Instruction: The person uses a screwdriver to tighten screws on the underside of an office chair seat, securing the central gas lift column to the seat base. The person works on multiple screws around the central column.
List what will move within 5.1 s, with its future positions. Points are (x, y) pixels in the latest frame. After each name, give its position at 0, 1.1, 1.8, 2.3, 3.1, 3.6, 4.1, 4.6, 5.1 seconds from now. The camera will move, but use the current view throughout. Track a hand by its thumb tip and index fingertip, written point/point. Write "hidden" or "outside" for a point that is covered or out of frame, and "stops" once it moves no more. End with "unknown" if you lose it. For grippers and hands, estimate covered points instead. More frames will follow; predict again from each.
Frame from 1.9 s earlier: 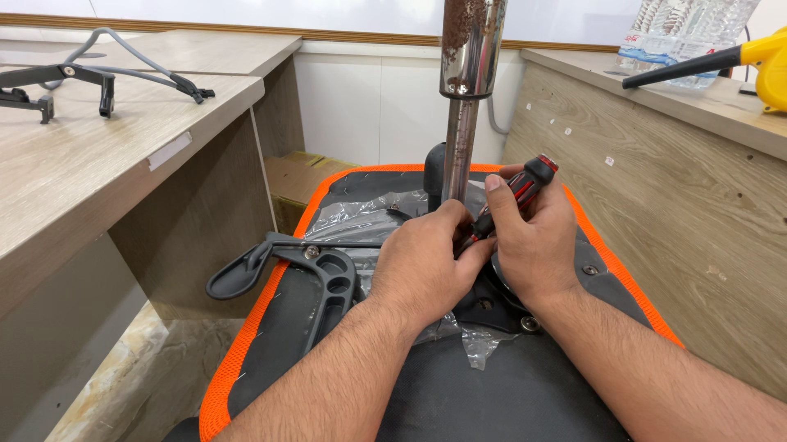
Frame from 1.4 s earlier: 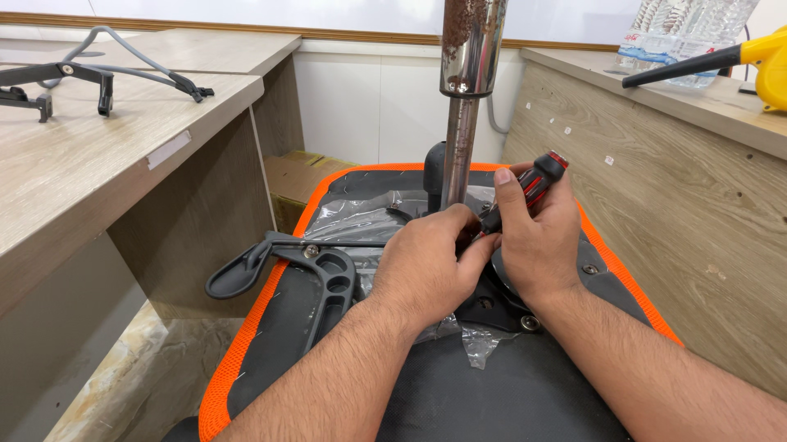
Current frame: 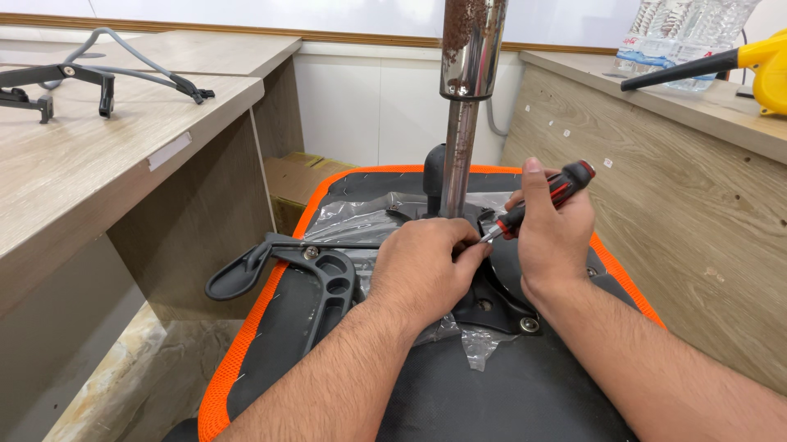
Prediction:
red and black screwdriver: (516, 217) (526, 203) (519, 187) (512, 204) (518, 198) (517, 194) (515, 201) (510, 202) (518, 203)
left hand: (485, 249)/(473, 251) (500, 282)/(483, 277) (502, 303)/(485, 292) (502, 272)/(507, 267) (503, 259)/(500, 252) (505, 255)/(506, 251) (497, 263)/(489, 262) (497, 268)/(491, 264) (500, 264)/(496, 259)
right hand: (533, 160)/(527, 177) (560, 162)/(531, 173) (503, 177)/(506, 167) (531, 172)/(518, 167) (490, 183)/(510, 173) (495, 181)/(512, 168) (482, 185)/(510, 169) (478, 188)/(510, 166) (482, 185)/(520, 161)

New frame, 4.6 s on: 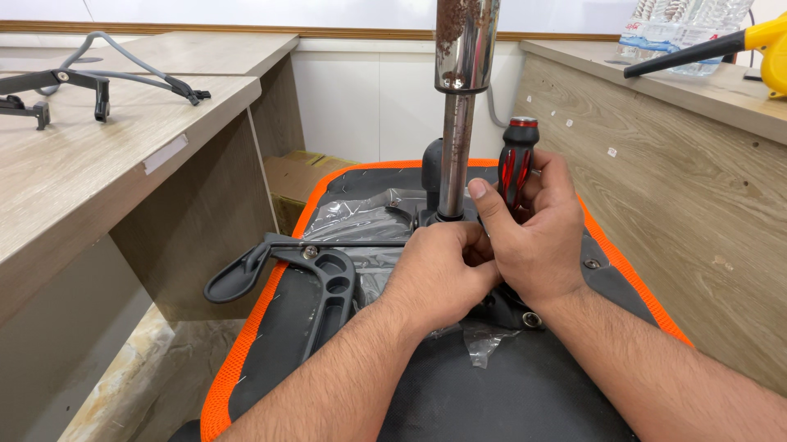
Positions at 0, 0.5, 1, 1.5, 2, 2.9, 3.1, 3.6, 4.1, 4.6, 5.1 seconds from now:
red and black screwdriver: (510, 199) (518, 199) (518, 201) (513, 201) (517, 196) (519, 207) (520, 207) (530, 197) (524, 206) (523, 200) (533, 201)
left hand: (499, 266)/(493, 261) (501, 261)/(497, 257) (499, 265)/(496, 260) (497, 282)/(496, 276) (492, 279)/(498, 273) (501, 275)/(493, 274) (500, 278)/(493, 276) (505, 276)/(488, 272) (508, 291)/(491, 282) (499, 268)/(496, 270) (499, 274)/(498, 264)
right hand: (477, 185)/(510, 162) (482, 182)/(520, 157) (483, 185)/(520, 163) (518, 173)/(501, 158) (492, 181)/(493, 176) (480, 194)/(500, 194) (482, 194)/(501, 194) (507, 172)/(522, 147) (544, 163)/(524, 176) (521, 164)/(518, 166) (563, 156)/(531, 163)

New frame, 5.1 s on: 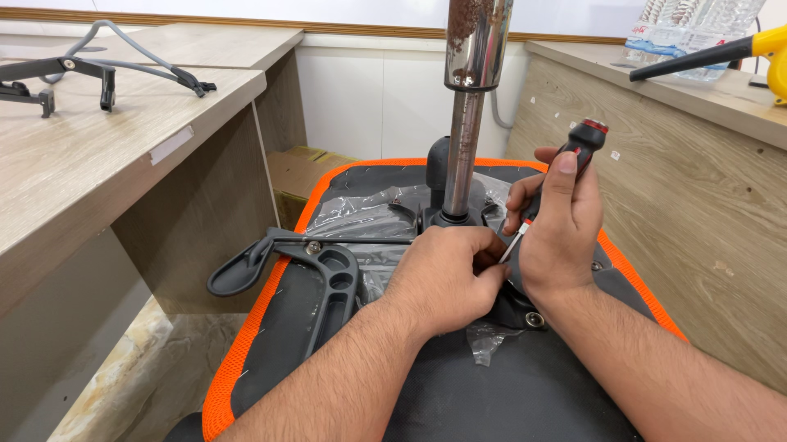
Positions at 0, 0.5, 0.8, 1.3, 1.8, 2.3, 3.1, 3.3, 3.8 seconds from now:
red and black screwdriver: (539, 199) (535, 209) (534, 211) (556, 223) (551, 208) (575, 203) stops
left hand: (503, 272)/(502, 262) (494, 254)/(488, 250) (497, 254)/(488, 251) (494, 264)/(496, 257) (486, 245)/(486, 238) (468, 231)/(467, 225) (462, 231)/(441, 202) stops
right hand: (570, 153)/(537, 160) (587, 153)/(549, 180) (591, 154)/(546, 180) (618, 176)/(591, 189) (582, 175)/(566, 186) (606, 178)/(657, 181) (607, 187)/(642, 188) (623, 176)/(659, 180) (712, 182)/(639, 184)

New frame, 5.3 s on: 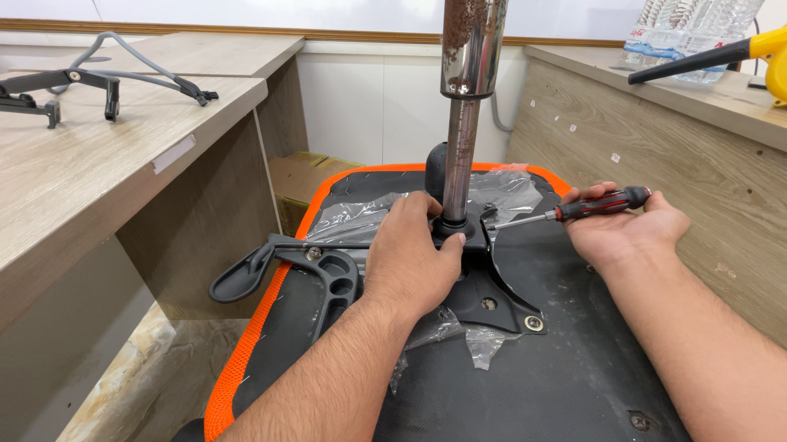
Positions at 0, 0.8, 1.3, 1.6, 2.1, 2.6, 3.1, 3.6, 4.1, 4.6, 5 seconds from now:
red and black screwdriver: (573, 211) (575, 217) (574, 217) (573, 212) (573, 215) (572, 215) (572, 210) (574, 206) (572, 200) stops
right hand: (658, 205)/(617, 189) (685, 208)/(622, 202) (676, 215)/(620, 202) (667, 204)/(620, 188) (669, 203)/(617, 192) (661, 209)/(618, 189) (666, 204)/(615, 186) (670, 189)/(624, 180) (678, 167)/(613, 166) (686, 148)/(588, 161) (693, 153)/(594, 179)

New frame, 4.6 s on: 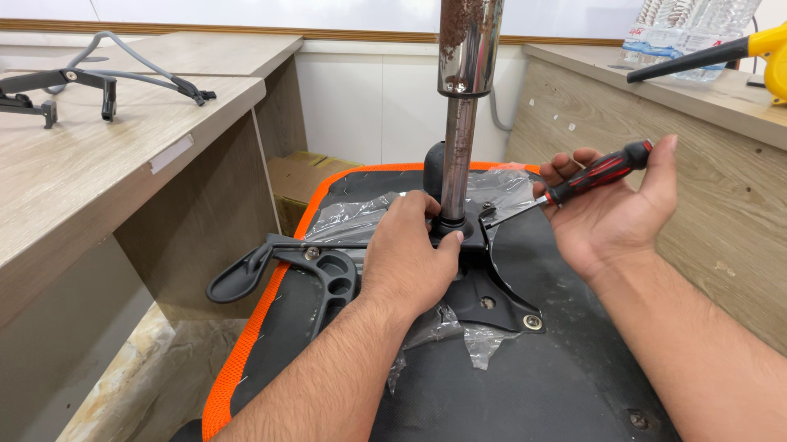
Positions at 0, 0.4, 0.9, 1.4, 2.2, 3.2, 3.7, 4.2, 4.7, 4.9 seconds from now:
red and black screwdriver: (566, 190) (569, 195) (548, 176) (498, 164) (493, 226) hidden hidden hidden hidden hidden
left hand: (454, 237)/(434, 215) (455, 238)/(435, 209) (470, 260)/(433, 200) (474, 260)/(419, 222) (491, 245)/(481, 237) (507, 264)/(505, 232) (504, 261)/(498, 232) (501, 257)/(496, 231) (506, 257)/(502, 232) (506, 256)/(503, 234)
right hand: (684, 147)/(586, 160) (691, 152)/(592, 178) (654, 109)/(562, 155) (509, 115)/(481, 174) (533, 222)/(475, 205) (410, 324)/(480, 316) (431, 337)/(496, 323) (423, 321)/(488, 303) (411, 313)/(467, 307) (423, 303)/(481, 296)

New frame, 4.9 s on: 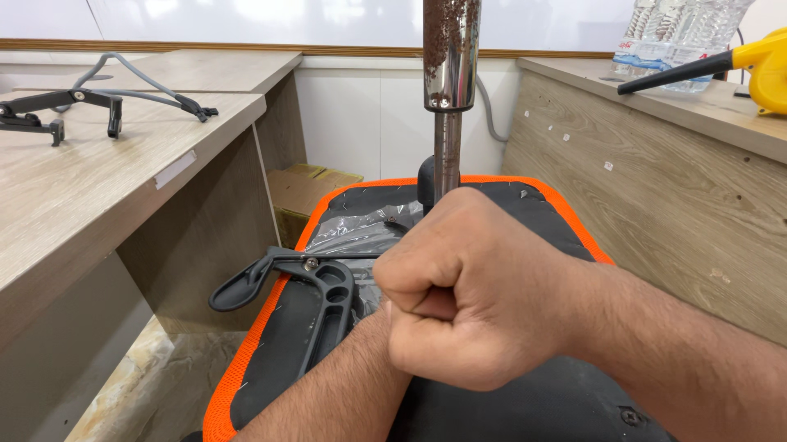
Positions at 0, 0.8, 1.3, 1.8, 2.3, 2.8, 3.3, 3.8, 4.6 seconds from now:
red and black screwdriver: hidden (452, 217) (437, 212) (544, 171) (495, 206) (510, 196) (531, 202) (501, 199) (569, 180)
left hand: (500, 266)/(496, 245) (476, 219)/(459, 225) (474, 209)/(461, 232) (476, 223)/(443, 213) (466, 243)/(431, 207) (461, 248)/(432, 211) (462, 248)/(431, 210) (463, 250)/(430, 212) (468, 241)/(438, 212)
right hand: (416, 313)/(469, 305) (497, 189)/(487, 190) (462, 228)/(463, 207) (526, 200)/(515, 211) (508, 218)/(498, 233) (517, 209)/(506, 222) (536, 209)/(521, 219) (508, 214)/(500, 227) (526, 186)/(511, 195)

